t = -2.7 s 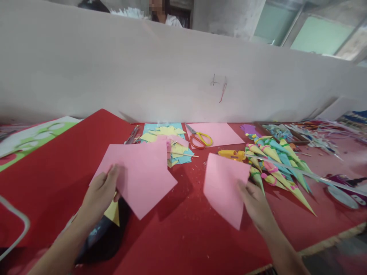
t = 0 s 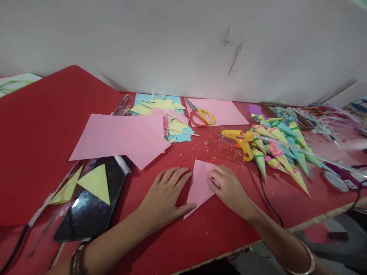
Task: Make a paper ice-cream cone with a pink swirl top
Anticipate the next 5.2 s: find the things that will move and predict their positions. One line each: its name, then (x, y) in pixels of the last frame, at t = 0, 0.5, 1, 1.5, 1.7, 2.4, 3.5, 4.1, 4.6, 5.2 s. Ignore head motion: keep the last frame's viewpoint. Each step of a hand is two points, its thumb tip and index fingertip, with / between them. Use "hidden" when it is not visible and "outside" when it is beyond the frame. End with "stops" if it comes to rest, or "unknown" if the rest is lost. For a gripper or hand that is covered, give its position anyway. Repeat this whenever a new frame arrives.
left hand: (195, 204)/(192, 175) (194, 207)/(192, 176) (193, 208)/(194, 177) (192, 209)/(198, 186) (192, 212)/(198, 188) (191, 212)/(199, 188) (194, 208)/(199, 188) (190, 210)/(202, 191) (186, 214)/(198, 184) (185, 214)/(198, 183)
right hand: (208, 178)/(212, 185) (209, 177)/(211, 185) (208, 176)/(210, 184) (208, 176)/(209, 184) (207, 176)/(210, 183) (207, 176)/(209, 183) (207, 176)/(209, 183) (208, 174)/(211, 183) (207, 178)/(207, 178) (210, 213)/(198, 207)

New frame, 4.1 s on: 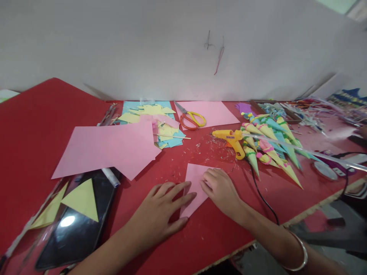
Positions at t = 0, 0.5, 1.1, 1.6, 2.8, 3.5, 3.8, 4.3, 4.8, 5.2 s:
small pink folding paper: (195, 189) (194, 189) (198, 187) (199, 186) (199, 188) (198, 203) (198, 198) (197, 194) (198, 205) (197, 195)
left hand: (185, 218)/(196, 196) (181, 223)/(192, 189) (180, 222)/(192, 189) (178, 224)/(191, 188) (186, 191)/(192, 189) (176, 215)/(190, 208) (176, 213)/(188, 207) (190, 211)/(182, 214) (183, 213)/(188, 216) (191, 209)/(179, 215)
right hand: (202, 178)/(205, 187) (201, 182)/(201, 182) (206, 218)/(193, 214) (231, 193)/(219, 186) (211, 204)/(207, 186) (211, 209)/(198, 204) (211, 207)/(201, 209) (203, 207)/(205, 211) (208, 212)/(199, 213) (202, 205)/(205, 203)

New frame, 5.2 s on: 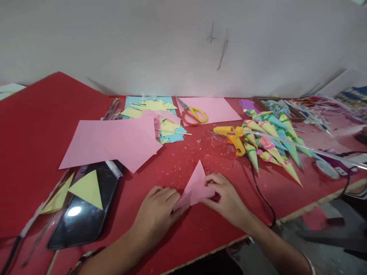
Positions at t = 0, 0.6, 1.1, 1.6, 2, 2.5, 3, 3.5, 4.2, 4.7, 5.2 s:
small pink folding paper: (196, 189) (196, 187) (195, 188) (194, 189) (194, 189) (193, 188) (186, 188) (204, 185) (205, 187) (203, 186) (201, 185)
left hand: (189, 202)/(178, 207) (175, 201)/(195, 197) (162, 216)/(180, 208) (159, 215)/(178, 211) (151, 214)/(177, 211) (150, 214)/(176, 209) (173, 196)/(183, 193) (186, 188)/(190, 178) (194, 187)/(197, 168) (194, 184)/(199, 168) (196, 184)/(198, 167)
right hand: (201, 198)/(204, 197) (199, 195)/(207, 196) (201, 198)/(198, 181) (210, 218)/(198, 200) (224, 207)/(214, 195) (203, 198)/(194, 185) (201, 179)/(196, 184) (209, 167)/(205, 174) (212, 173)/(206, 174) (215, 175)/(208, 176) (217, 181)/(209, 184)

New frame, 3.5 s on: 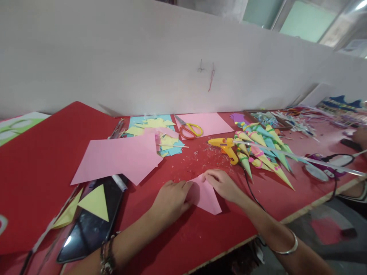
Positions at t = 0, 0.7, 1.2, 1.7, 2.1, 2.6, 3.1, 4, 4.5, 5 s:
small pink folding paper: (204, 194) (205, 196) (203, 195) (201, 195) (204, 199) (203, 199) (204, 206) (190, 193) (183, 202) (188, 199)
pink paper strip: hidden hidden hidden (211, 194) (220, 196) (231, 211) (199, 186) (148, 130) stops
left hand: (187, 198)/(190, 188) (194, 197)/(197, 179) (195, 194)/(199, 178) (196, 194)/(198, 177) (196, 193)/(198, 177) (196, 195)/(198, 178) (197, 178)/(190, 189) unknown
right hand: (208, 176)/(204, 183) (211, 182)/(206, 184) (213, 184)/(207, 186) (216, 190)/(209, 193) (228, 193)/(219, 195) (239, 202)/(232, 203) (207, 186)/(205, 173) (204, 204)/(198, 181) (207, 200)/(194, 202) (205, 205)/(201, 211)

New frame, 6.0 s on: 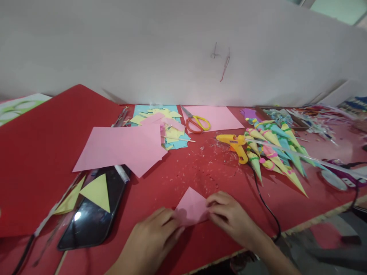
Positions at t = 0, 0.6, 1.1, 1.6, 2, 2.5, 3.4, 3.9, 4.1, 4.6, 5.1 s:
small pink folding paper: (192, 208) (191, 207) (191, 206) (190, 205) (190, 206) (192, 201) (192, 206) (190, 206) (189, 206) (187, 204) (189, 191)
left hand: (181, 224)/(183, 228) (174, 212)/(171, 224) (172, 214)/(170, 226) (173, 208)/(172, 210) (167, 222)/(184, 203) (163, 219)/(186, 201) (162, 224)/(185, 199) (161, 226)/(185, 199) (158, 227)/(183, 196) (164, 224)/(184, 193) (163, 206)/(185, 190)
right hand: (208, 214)/(208, 222) (205, 202)/(212, 213) (201, 198)/(210, 207) (203, 195)/(209, 205) (202, 195)/(209, 206) (182, 233)/(171, 224) (226, 225)/(218, 211) (215, 217)/(206, 202) (204, 218)/(193, 200) (202, 212)/(190, 187) (198, 198)/(189, 174)

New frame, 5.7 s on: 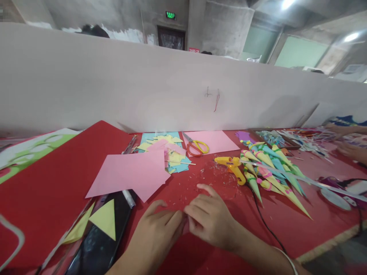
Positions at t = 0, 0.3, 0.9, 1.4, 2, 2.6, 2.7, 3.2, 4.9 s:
small pink folding paper: (186, 225) (187, 224) (184, 223) (179, 218) (179, 207) (190, 231) (190, 232) (184, 207) (181, 198)
left hand: (180, 216)/(179, 230) (174, 214)/(172, 231) (176, 212)/(176, 222) (165, 204)/(160, 218) (145, 195)/(146, 200) (179, 216)/(174, 232) (180, 217)/(172, 236) (172, 204)/(163, 225) (175, 196)/(185, 220)
right hand: (191, 213)/(186, 216) (200, 205)/(198, 211) (184, 214)/(188, 225) (191, 205)/(197, 217) (194, 197)/(199, 209) (192, 214)/(190, 221) (195, 214)/(194, 221) (213, 194)/(208, 193) (203, 205)/(195, 189)

